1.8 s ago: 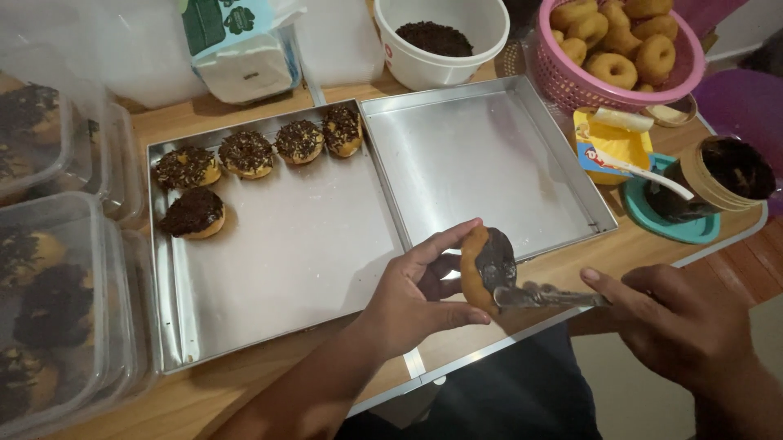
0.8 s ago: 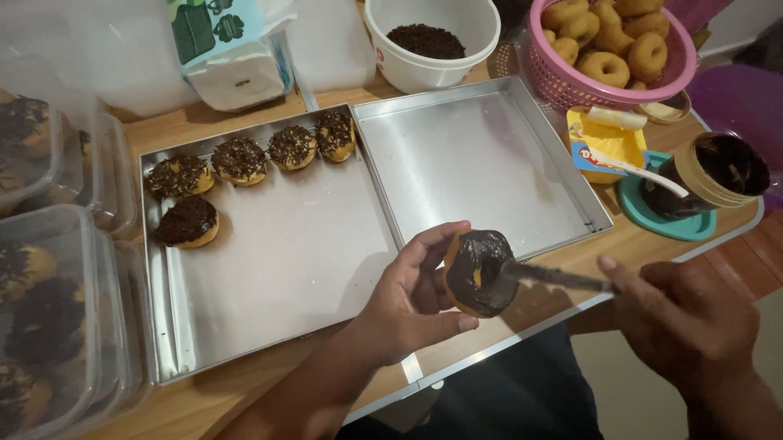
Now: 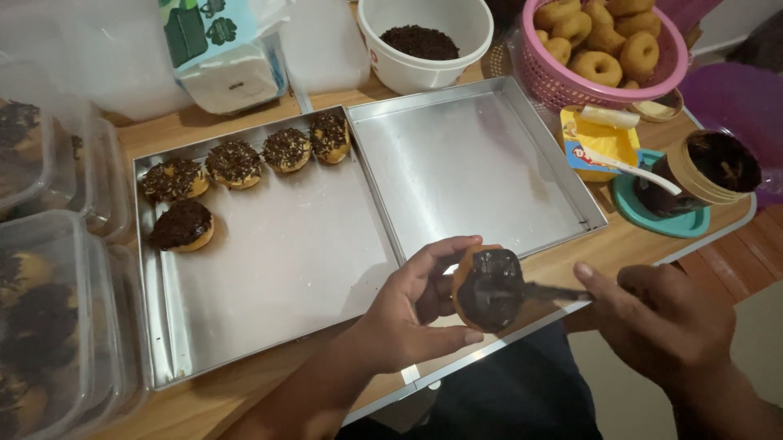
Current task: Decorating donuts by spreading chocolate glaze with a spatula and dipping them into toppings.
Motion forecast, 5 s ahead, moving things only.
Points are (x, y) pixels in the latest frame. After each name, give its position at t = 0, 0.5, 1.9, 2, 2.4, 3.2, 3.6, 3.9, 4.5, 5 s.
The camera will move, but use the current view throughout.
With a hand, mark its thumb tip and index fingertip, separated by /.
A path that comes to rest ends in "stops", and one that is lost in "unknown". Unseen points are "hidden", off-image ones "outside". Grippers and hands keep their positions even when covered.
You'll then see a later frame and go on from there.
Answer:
chocolate-glazed ring donut: (488, 287) (487, 286) (478, 279) (476, 278) (475, 268) (476, 275) (478, 284) (477, 281) (480, 280) (485, 284)
metal spreading knife: (565, 293) (566, 268) (560, 298) (559, 302) (571, 303) (582, 277) (576, 277) (566, 290) (575, 287) (562, 304)
left hand: (482, 342)/(480, 247) (480, 341)/(480, 246) (484, 330)/(471, 238) (482, 330)/(470, 239) (472, 316)/(461, 231) (467, 324)/(465, 236) (461, 329)/(472, 241) (466, 325)/(470, 239) (467, 327)/(473, 239) (476, 337)/(479, 243)
right hand: (604, 276)/(578, 271) (621, 260)/(596, 248) (602, 291)/(578, 274) (607, 291)/(577, 278) (605, 284)/(590, 276) (616, 267)/(606, 252) (601, 270)/(593, 254) (604, 277)/(588, 269) (609, 270)/(596, 265) (595, 293)/(576, 282)

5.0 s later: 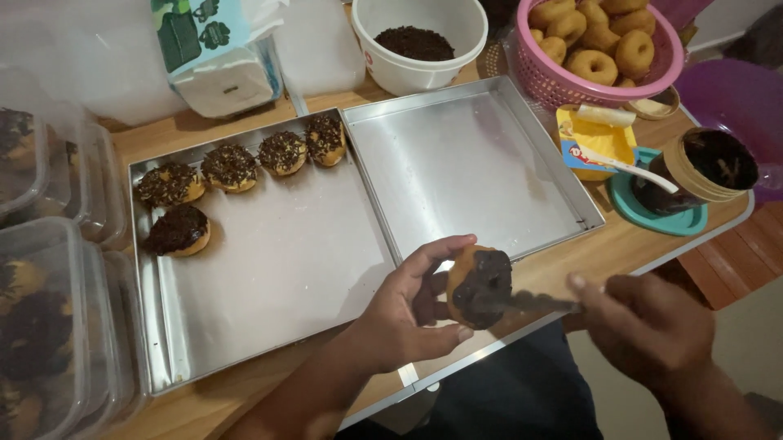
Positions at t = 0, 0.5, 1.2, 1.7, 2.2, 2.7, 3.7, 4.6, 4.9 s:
chocolate-glazed ring donut: (480, 286) (476, 284) (469, 271) (469, 273) (478, 289) (492, 303) (490, 294) (495, 320) (479, 296)
metal spreading knife: (558, 304) (544, 304) (549, 304) (553, 304) (569, 310) (561, 320) (574, 278) (568, 289) (572, 299)
left hand: (471, 339)/(473, 245) (476, 332)/(478, 254) (479, 325)/(464, 244) (475, 328)/(454, 242) (466, 346)/(458, 251) (481, 358)/(481, 269) (482, 344)/(479, 264) (471, 371)/(487, 277) (463, 347)/(464, 255)
right hand: (591, 293)/(572, 282) (596, 293)/(566, 283) (596, 297)/(570, 281) (587, 297)/(570, 279) (613, 290)/(587, 284) (603, 296)/(581, 291) (623, 280)/(591, 260) (605, 297)/(584, 269) (590, 304)/(583, 277)

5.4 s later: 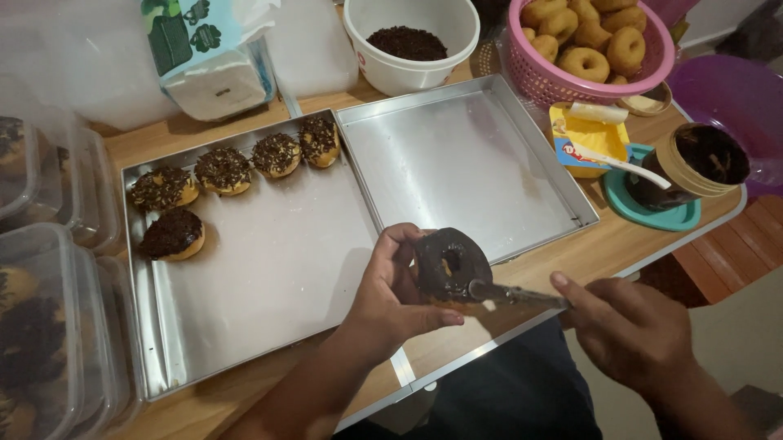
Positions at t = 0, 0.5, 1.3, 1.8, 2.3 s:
metal spreading knife: (543, 299) (535, 306) (748, 166) (737, 167) (735, 159)
left hand: (458, 322)/(423, 241) (470, 326)/(428, 247) (469, 333)/(426, 251) (470, 328)/(429, 249) (464, 331)/(443, 246)
right hand: (573, 301)/(561, 278) (571, 311)/(555, 284) (762, 192)/(768, 172) (758, 186)/(775, 161) (494, 336)/(499, 239)

